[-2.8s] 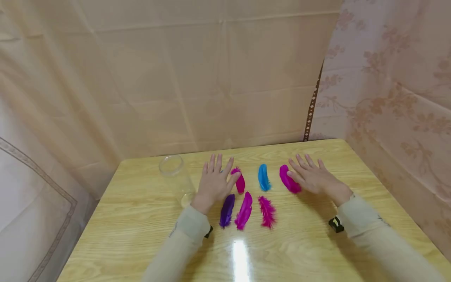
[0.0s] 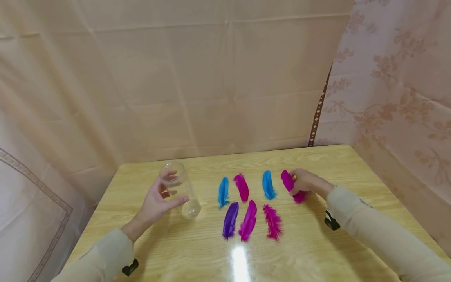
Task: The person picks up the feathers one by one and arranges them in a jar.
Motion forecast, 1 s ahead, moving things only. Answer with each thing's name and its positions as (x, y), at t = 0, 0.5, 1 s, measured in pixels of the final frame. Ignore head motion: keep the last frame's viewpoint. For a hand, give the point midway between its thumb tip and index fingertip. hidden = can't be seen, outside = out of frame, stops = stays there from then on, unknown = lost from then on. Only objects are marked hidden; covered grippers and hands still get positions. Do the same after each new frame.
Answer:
right hand: (291, 186) (289, 187) (280, 183)

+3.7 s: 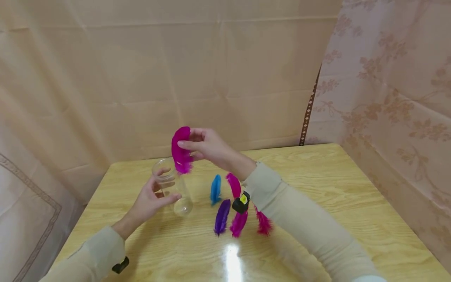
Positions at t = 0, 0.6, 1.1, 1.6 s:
broad magenta feather: (181, 150) (163, 144) (162, 153) (166, 156)
right hand: (179, 143) (163, 137) (160, 147) (164, 149)

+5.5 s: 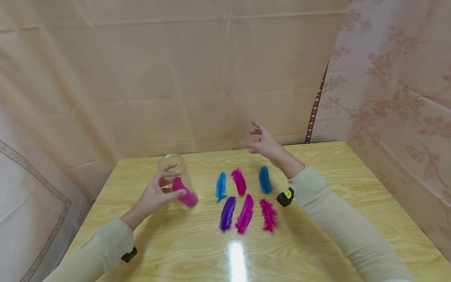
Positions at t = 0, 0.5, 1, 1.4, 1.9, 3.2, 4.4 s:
right hand: (247, 132) (260, 148) (261, 162) (263, 169) (263, 172) stops

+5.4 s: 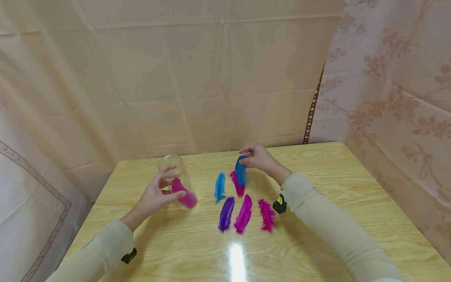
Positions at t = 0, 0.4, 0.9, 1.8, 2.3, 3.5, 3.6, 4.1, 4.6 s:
blue feather: (240, 171) (229, 165) (219, 162) (214, 162) (208, 160) (187, 151) (186, 149) (176, 145) (173, 147)
right hand: (240, 157) (229, 151) (221, 148) (216, 149) (211, 147) (188, 137) (185, 135) (177, 130) (173, 132)

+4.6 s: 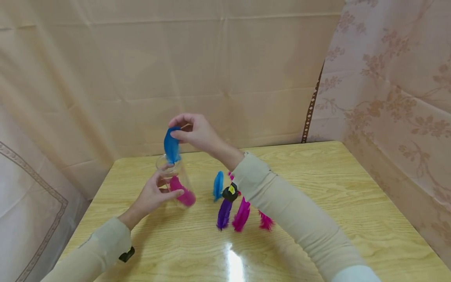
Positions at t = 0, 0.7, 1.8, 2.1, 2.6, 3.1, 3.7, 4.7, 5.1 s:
blue feather: (171, 146) (170, 156) (172, 164) (173, 165) (180, 193) stops
right hand: (171, 131) (168, 143) (169, 152) (169, 153) (167, 152) (168, 152) (174, 148) (240, 178) (255, 198)

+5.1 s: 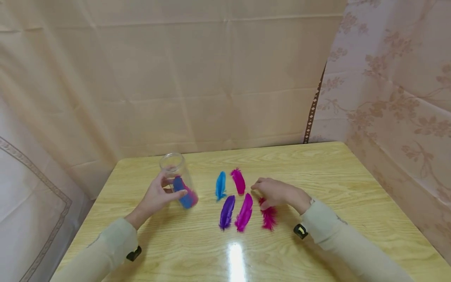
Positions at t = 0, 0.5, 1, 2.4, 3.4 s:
fluffy dark pink feather: (268, 215) (267, 213) (268, 213) (269, 212) (228, 185)
right hand: (256, 197) (261, 205) (261, 204) (259, 202) (222, 177)

